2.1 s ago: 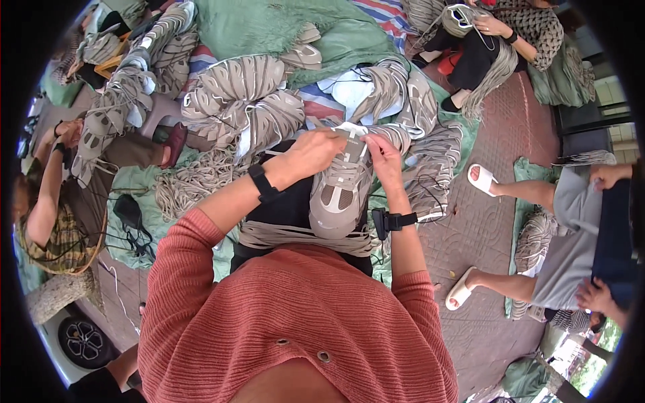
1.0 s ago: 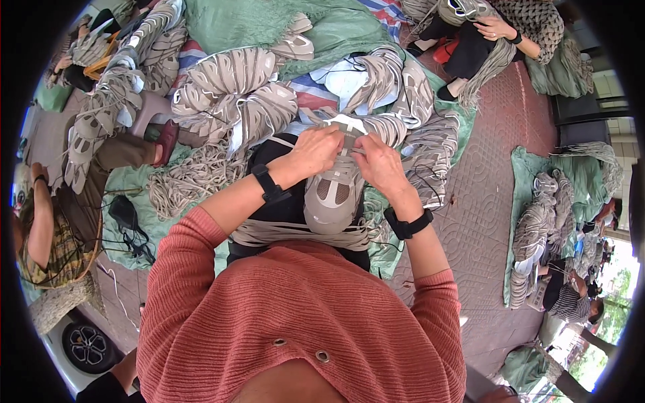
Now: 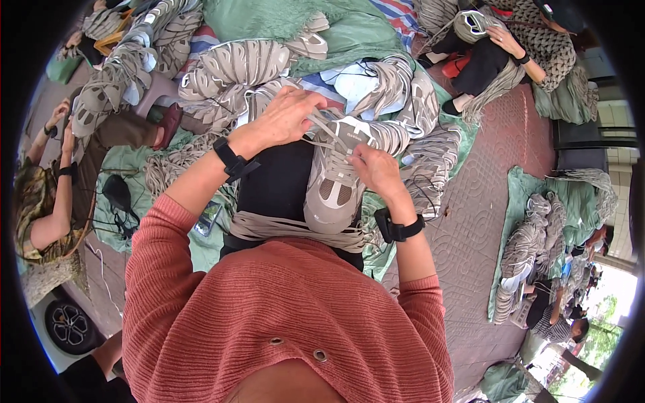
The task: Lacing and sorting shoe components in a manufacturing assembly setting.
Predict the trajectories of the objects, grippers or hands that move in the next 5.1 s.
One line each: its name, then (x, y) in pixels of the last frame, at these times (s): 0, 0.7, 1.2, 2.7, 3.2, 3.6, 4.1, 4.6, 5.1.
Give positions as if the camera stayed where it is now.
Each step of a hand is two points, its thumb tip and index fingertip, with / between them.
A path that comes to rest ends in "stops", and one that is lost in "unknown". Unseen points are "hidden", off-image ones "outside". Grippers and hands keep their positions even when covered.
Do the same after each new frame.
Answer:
flat grey shoelace: (334, 149) (362, 171) (343, 169) (363, 170) (352, 174) (349, 173) (346, 174) (344, 169) (342, 167)
left hand: (306, 121)/(321, 106) (334, 138)/(340, 133) (331, 149)/(332, 147) (351, 179)/(351, 172) (359, 221)/(355, 212) (361, 223)/(363, 216) (361, 234)/(364, 227) (336, 146)/(339, 140) (334, 152)/(339, 144)
right hand: (349, 161)/(357, 159) (464, 208)/(463, 199) (361, 156)/(363, 151) (377, 157)/(373, 165) (366, 160)/(367, 156) (357, 157)/(358, 153) (354, 154)/(355, 150) (344, 164)/(354, 151) (343, 165)/(353, 152)

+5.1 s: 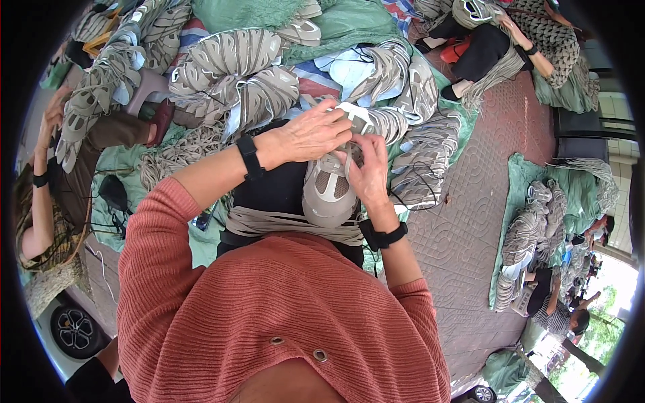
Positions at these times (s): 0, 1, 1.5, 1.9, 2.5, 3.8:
left hand: (333, 142)/(338, 134) (153, 137)/(154, 134) (177, 132)/(178, 125) (328, 141)/(334, 130) (332, 172)/(337, 169) (329, 137)/(316, 140)
right hand: (342, 155)/(353, 141) (448, 260)/(455, 277) (387, 277)/(377, 266) (398, 179)/(394, 169) (366, 153)/(366, 150) (362, 146)/(362, 147)

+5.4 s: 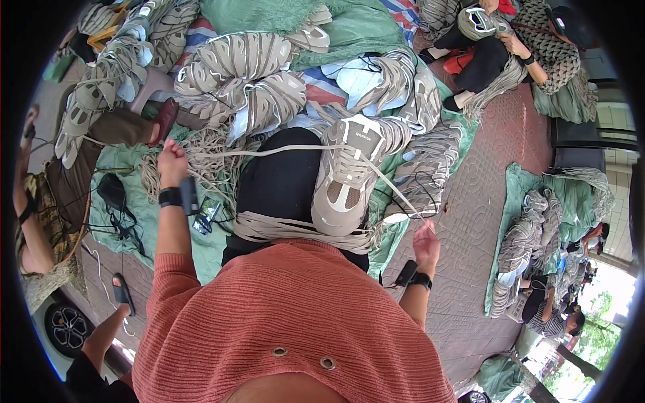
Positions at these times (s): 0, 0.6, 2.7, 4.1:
flat grey shoelace: (350, 162) (353, 164) (363, 161) (361, 164)
left hand: (168, 140)/(169, 135) (330, 146)/(329, 144) (333, 148)/(342, 139) (360, 142)/(358, 138)
right hand: (428, 228)/(425, 218) (402, 151)/(402, 143) (514, 196)/(516, 189) (376, 166)/(374, 165)

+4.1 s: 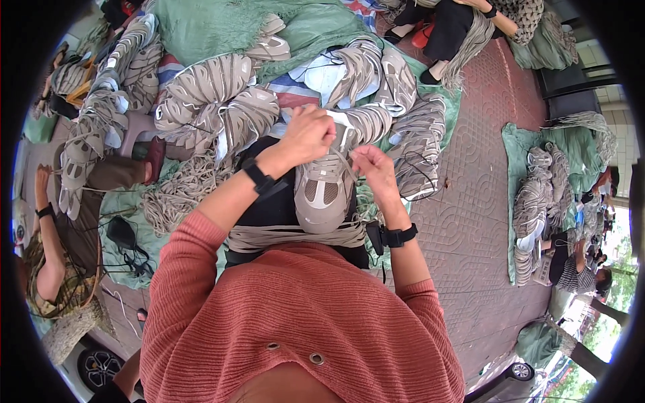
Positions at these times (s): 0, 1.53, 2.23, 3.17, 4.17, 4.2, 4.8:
flat grey shoelace: (337, 158) (307, 140) (296, 125) (335, 155) (324, 155) (324, 156) (332, 157)
left hand: (331, 136)/(328, 133) (146, 46)/(143, 43) (156, 54)/(153, 60) (292, 133)/(291, 133) (308, 143)/(300, 138) (307, 143)/(300, 135) (307, 141)/(307, 131)
right hand: (354, 156)/(353, 156) (350, 145)/(353, 130) (302, 146)/(303, 140) (459, 181)/(455, 175) (321, 139)/(318, 136) (322, 139)/(319, 137) (435, 155)/(428, 154)

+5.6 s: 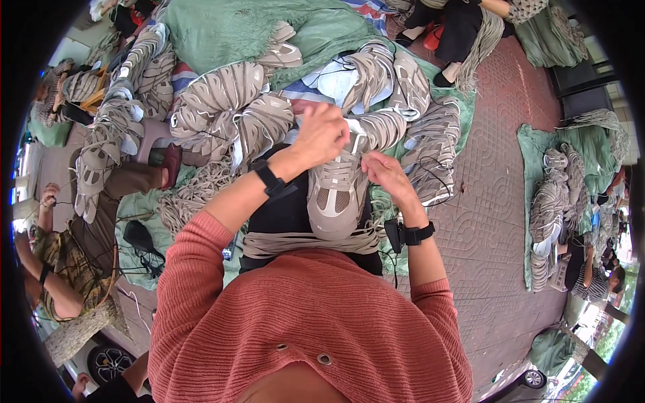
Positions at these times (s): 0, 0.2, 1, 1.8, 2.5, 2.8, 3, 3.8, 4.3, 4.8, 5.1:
flat grey shoelace: (343, 167) (343, 168) (338, 163) (315, 137) (326, 156) (334, 158) (346, 159) (336, 164) (346, 159) (342, 162) (335, 157)
left hand: (343, 135)/(341, 133) (348, 148)/(349, 144) (339, 142)/(339, 137) (215, 32)/(224, 29) (212, 120)/(216, 115) (258, 138)/(261, 138) (310, 141)/(310, 141) (322, 145)/(316, 148) (305, 173)/(307, 162) (345, 138)/(344, 130) (284, 93)/(278, 88)
right hand: (368, 161)/(366, 173) (365, 159)/(367, 171) (365, 135)/(356, 132) (331, 143)/(346, 142) (341, 193)/(346, 199) (472, 179)/(465, 181) (457, 160)/(449, 155) (335, 145)/(331, 138) (431, 125)/(428, 126) (369, 150)/(367, 156) (364, 148)/(364, 156)

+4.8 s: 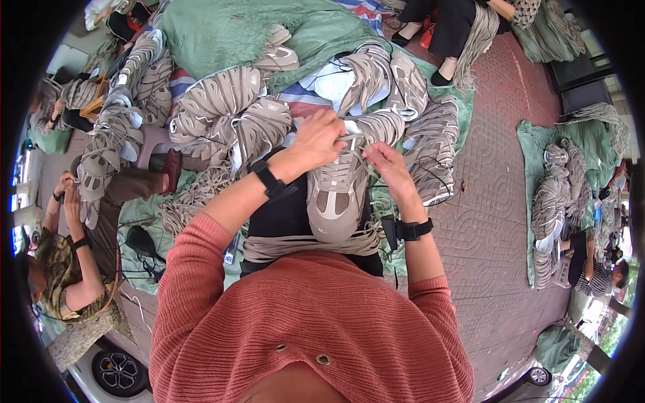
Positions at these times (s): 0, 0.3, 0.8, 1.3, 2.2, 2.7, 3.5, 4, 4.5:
grey and white sneaker upper: (337, 187) (334, 187) (335, 190) (334, 191) (327, 190) (332, 190) (335, 201) hidden hidden
laced grey and white sneaker upper: hidden hidden hidden hidden hidden hidden (401, 148) (352, 186) (385, 167)
left hand: (341, 141)/(340, 133) (280, 97)/(274, 92) (346, 146)/(349, 141) (354, 149)/(355, 143) (302, 172)/(300, 162) (321, 173)/(317, 158) (312, 194)/(316, 191) (322, 165)/(322, 162) (358, 159)/(348, 125)
right hand: (366, 151)/(364, 158) (361, 149)/(361, 157) (357, 148)/(359, 155) (355, 152)/(356, 142) (361, 147)/(359, 139) (357, 123)/(357, 130) (416, 129)/(405, 123) (368, 113)/(357, 108) (432, 156)/(419, 141)

